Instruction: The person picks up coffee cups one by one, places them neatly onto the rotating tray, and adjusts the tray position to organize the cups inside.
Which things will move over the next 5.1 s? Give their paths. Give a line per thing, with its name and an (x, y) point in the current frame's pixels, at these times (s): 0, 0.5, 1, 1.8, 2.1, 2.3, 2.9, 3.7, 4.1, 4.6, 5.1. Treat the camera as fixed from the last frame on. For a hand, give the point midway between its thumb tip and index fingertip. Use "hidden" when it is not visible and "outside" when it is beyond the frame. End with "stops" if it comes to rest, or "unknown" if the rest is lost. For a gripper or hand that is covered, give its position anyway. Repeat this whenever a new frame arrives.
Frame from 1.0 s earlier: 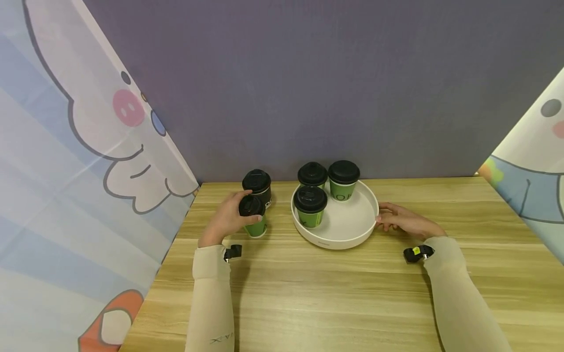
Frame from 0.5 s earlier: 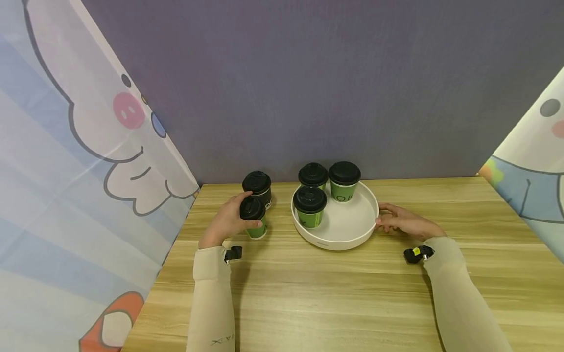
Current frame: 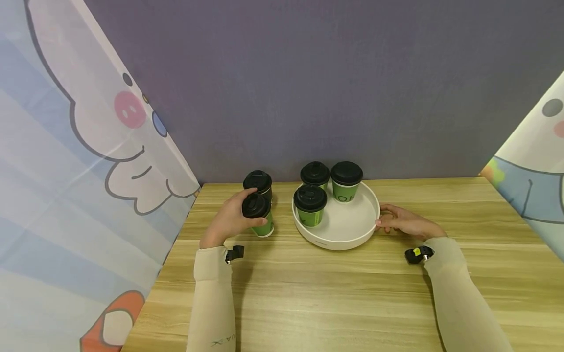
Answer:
green coffee cup with black lid: (261, 215) (267, 213) (277, 212) (287, 211) (292, 210) (297, 211) (309, 210) (317, 214) stops
green coffee cup with black lid: (310, 205) (309, 202) (309, 202) (309, 200) (309, 198) (310, 198) (308, 194) (306, 192) stops
green coffee cup with black lid: (316, 179) (318, 178) (319, 177) (320, 177) (321, 177) (322, 177) (325, 176) stops
green coffee cup with black lid: (346, 181) (349, 183) (350, 183) (351, 184) (351, 184) (352, 184) (354, 186) stops
right hand: (380, 218) (378, 220) (379, 216) (382, 214) (380, 208) (381, 205) (381, 206) stops

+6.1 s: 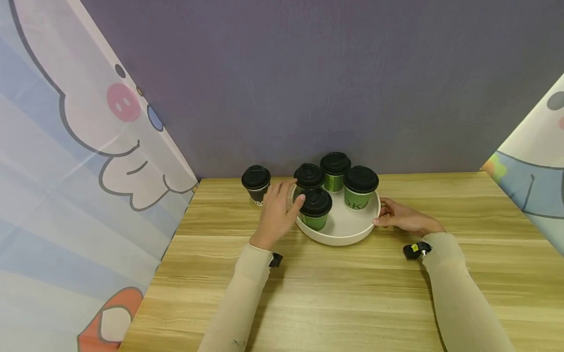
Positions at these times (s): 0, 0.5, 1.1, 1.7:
left hand: (300, 188) (261, 181) (259, 184) (259, 186)

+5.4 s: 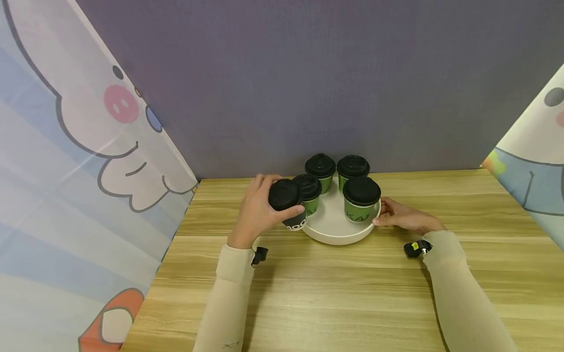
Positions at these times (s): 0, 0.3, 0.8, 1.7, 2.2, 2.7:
black coffee cup with white lettering: (288, 203) (297, 204) (312, 205) (328, 211) stops
left hand: (293, 196) (301, 196) (316, 199) (336, 208) (340, 210) (341, 208)

